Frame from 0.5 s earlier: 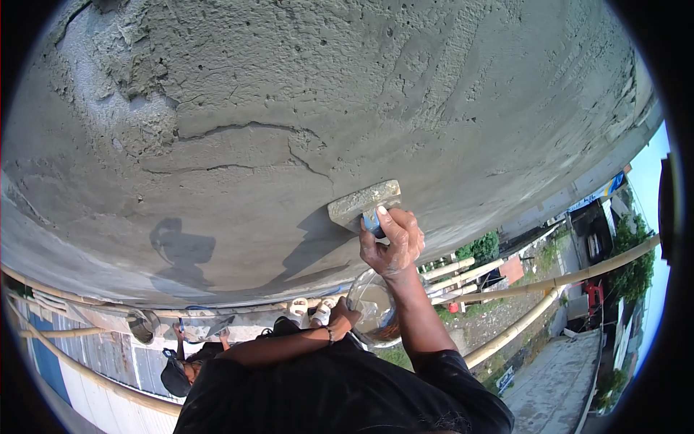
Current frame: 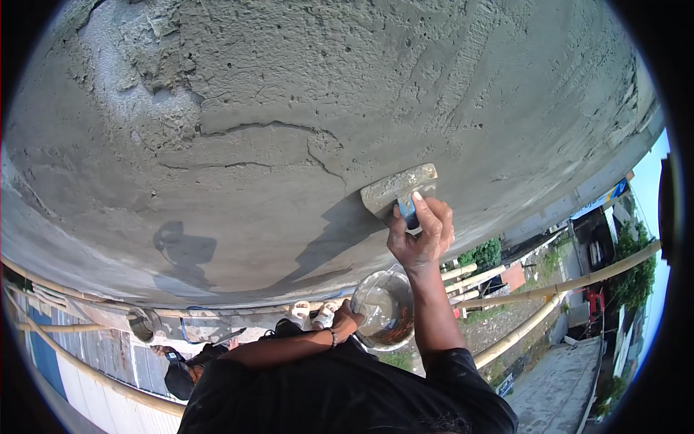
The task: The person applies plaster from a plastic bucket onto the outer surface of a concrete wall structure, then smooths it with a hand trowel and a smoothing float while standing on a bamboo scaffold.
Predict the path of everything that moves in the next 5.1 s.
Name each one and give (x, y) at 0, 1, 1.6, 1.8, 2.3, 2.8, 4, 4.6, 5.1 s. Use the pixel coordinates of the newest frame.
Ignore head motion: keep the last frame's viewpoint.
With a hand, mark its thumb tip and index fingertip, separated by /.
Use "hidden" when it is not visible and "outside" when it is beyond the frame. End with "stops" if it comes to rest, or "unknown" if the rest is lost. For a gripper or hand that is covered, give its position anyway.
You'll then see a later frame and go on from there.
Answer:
plastering float with blue handle: (400, 196) (479, 152) (405, 154) (391, 216) (387, 220) (363, 217) (375, 213) (394, 210) (367, 221)
plastic plaster bucket: (383, 309) (383, 314) (382, 311) (377, 311) (379, 315) (377, 314) (376, 312) (371, 317) (368, 318)
left hand: (362, 317)/(351, 303) (357, 322)/(348, 312) (360, 318)/(349, 306) (358, 315)/(347, 305) (358, 319)/(348, 308) (358, 319)/(347, 306) (352, 318)/(339, 305) (348, 323)/(336, 310) (347, 325)/(336, 314)
right hand: (400, 205)/(416, 192) (470, 153)/(494, 146) (407, 174)/(434, 161) (392, 221)/(408, 213) (389, 227)/(403, 217) (371, 224)/(377, 211) (373, 220)/(381, 210) (385, 217)/(401, 210) (375, 226)/(387, 216)

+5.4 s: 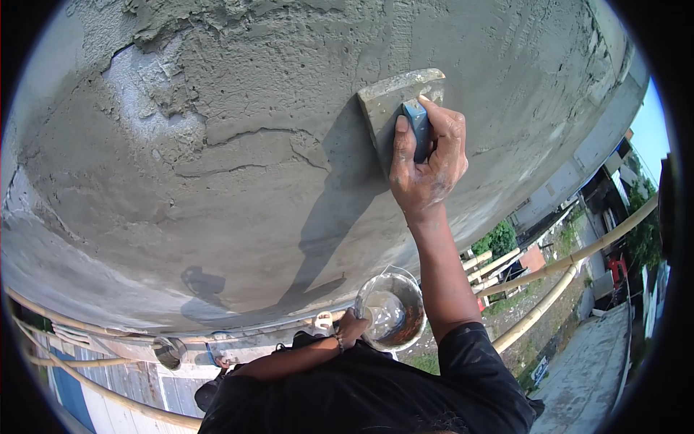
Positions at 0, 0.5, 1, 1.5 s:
plastering float with blue handle: (401, 115) (395, 107) (461, 136) (421, 179)
right hand: (403, 128)/(422, 107) (404, 119)/(421, 98) (459, 140)/(479, 125) (426, 183)/(420, 172)

